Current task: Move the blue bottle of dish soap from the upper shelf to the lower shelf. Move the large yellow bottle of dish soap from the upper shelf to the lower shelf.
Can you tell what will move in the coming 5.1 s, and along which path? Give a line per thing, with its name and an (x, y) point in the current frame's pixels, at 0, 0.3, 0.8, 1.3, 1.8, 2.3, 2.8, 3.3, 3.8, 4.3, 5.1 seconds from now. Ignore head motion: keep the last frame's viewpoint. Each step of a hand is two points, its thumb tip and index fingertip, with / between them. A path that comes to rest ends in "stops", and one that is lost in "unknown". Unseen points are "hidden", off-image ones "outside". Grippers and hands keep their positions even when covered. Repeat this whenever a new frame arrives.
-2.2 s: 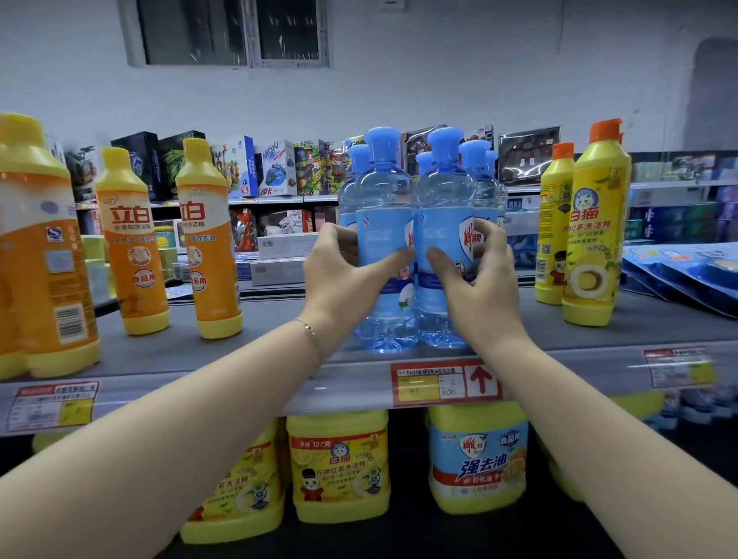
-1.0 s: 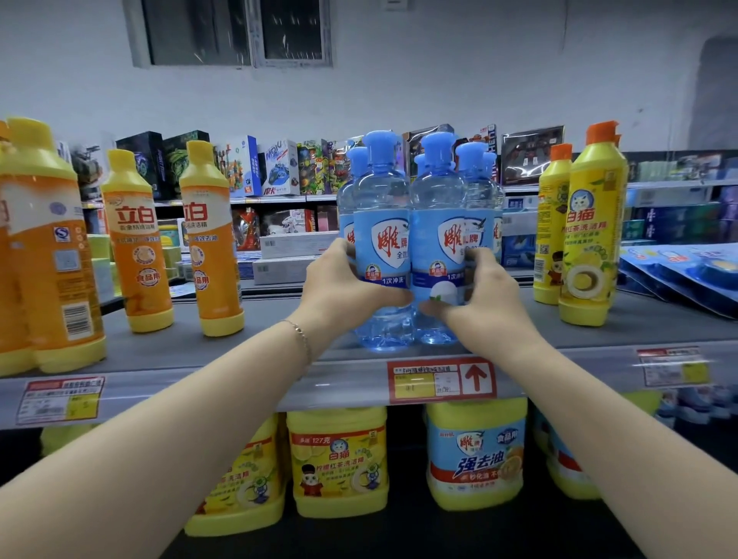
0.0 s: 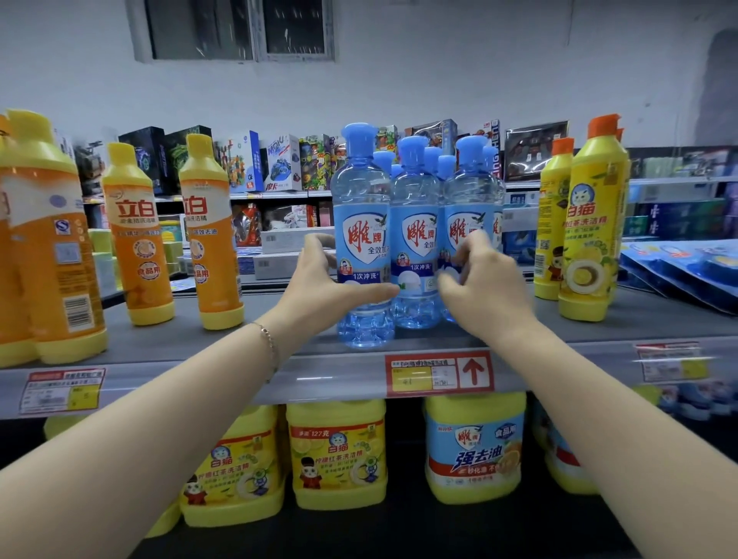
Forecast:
clear blue dish soap bottle: (362, 237) (362, 236) (366, 237) (366, 236) (366, 236) (365, 236) (366, 234) (365, 233) (367, 234) (366, 232) (364, 257)
clear blue dish soap bottle: (498, 207) (498, 207) (498, 207) (498, 207) (498, 207) (496, 226) (537, 230) (488, 203) (432, 231) (428, 230) (424, 246)
left hand: (396, 288)/(349, 243) (397, 309)/(354, 263) (401, 310)/(364, 267) (403, 309)/(366, 270) (400, 310)/(366, 271) (398, 312)/(372, 269) (398, 310)/(369, 268) (396, 310)/(362, 271) (391, 311)/(364, 275) (394, 313)/(362, 275) (431, 381)/(422, 372)
right hand: (437, 270)/(456, 255) (439, 276)/(483, 255) (451, 278)/(476, 246) (448, 281)/(469, 252) (452, 282)/(460, 258) (474, 256)/(486, 242) (504, 255)/(540, 248) (446, 245)/(483, 232) (406, 269)/(448, 257) (395, 299)/(454, 261) (450, 368)/(449, 365)

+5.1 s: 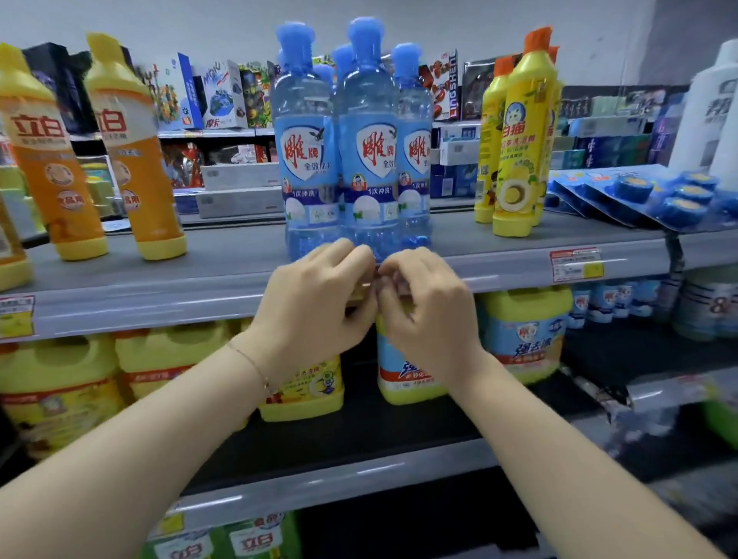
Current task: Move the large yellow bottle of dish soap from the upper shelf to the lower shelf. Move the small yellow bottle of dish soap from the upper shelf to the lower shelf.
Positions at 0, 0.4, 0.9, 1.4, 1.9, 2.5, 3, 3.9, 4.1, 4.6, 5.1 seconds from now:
large yellow jug with blue label: (409, 360) (409, 360) (425, 338) (437, 333) (448, 328) (448, 328) hidden hidden hidden hidden hidden
orange bottle with yellow cap: (7, 236) (7, 236) (7, 236) (7, 236) (7, 236) (7, 236) outside outside outside outside outside
left hand: (371, 288)/(361, 281) (386, 385)/(372, 355) (418, 360)/(396, 344) (414, 368)/(409, 350) (239, 437)/(241, 430) outside outside outside outside outside outside
right hand: (387, 276)/(387, 275) (392, 383)/(397, 352) (410, 393)/(433, 350) (415, 383)/(417, 355) (274, 434)/(273, 418) outside outside outside/(7, 178) outside (50, 155)/(59, 153) (36, 190)/(54, 193)

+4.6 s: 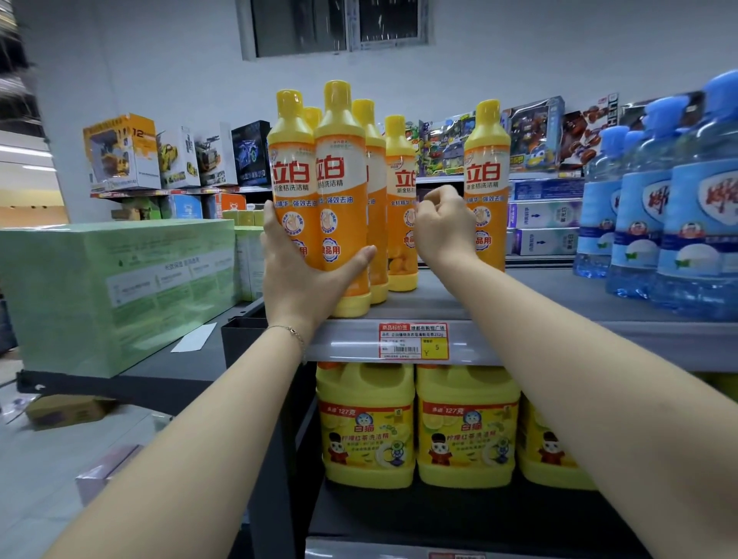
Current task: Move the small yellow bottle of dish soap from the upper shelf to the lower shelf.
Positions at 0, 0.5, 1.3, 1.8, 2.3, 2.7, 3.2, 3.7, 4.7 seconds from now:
orange bottle with yellow cap: (487, 190) (487, 190) (487, 190) (482, 202) (403, 201) (398, 201) (402, 202) (412, 200) (414, 201)
orange bottle with yellow cap: (343, 201) (344, 200) (343, 201) (343, 201) (344, 202) (348, 202) (353, 203) (364, 201) (367, 202)
orange bottle with yellow cap: (294, 201) (296, 201) (296, 203) (294, 203) (297, 205) (301, 205) (305, 205) (316, 203) (317, 203)
left hand: (370, 247)/(273, 198) (370, 246)/(272, 198) (370, 247)/(271, 199) (372, 247)/(275, 200) (378, 251)/(281, 199) (347, 253)/(288, 204) (349, 248)/(340, 223) (360, 246)/(346, 218) (364, 268)/(312, 220)
right hand: (428, 199)/(421, 198) (389, 228)/(386, 231) (429, 223)/(434, 209) (459, 246)/(511, 210) (380, 254)/(410, 225) (363, 248)/(400, 207) (361, 249)/(357, 224) (372, 247)/(365, 223) (371, 245)/(431, 183)

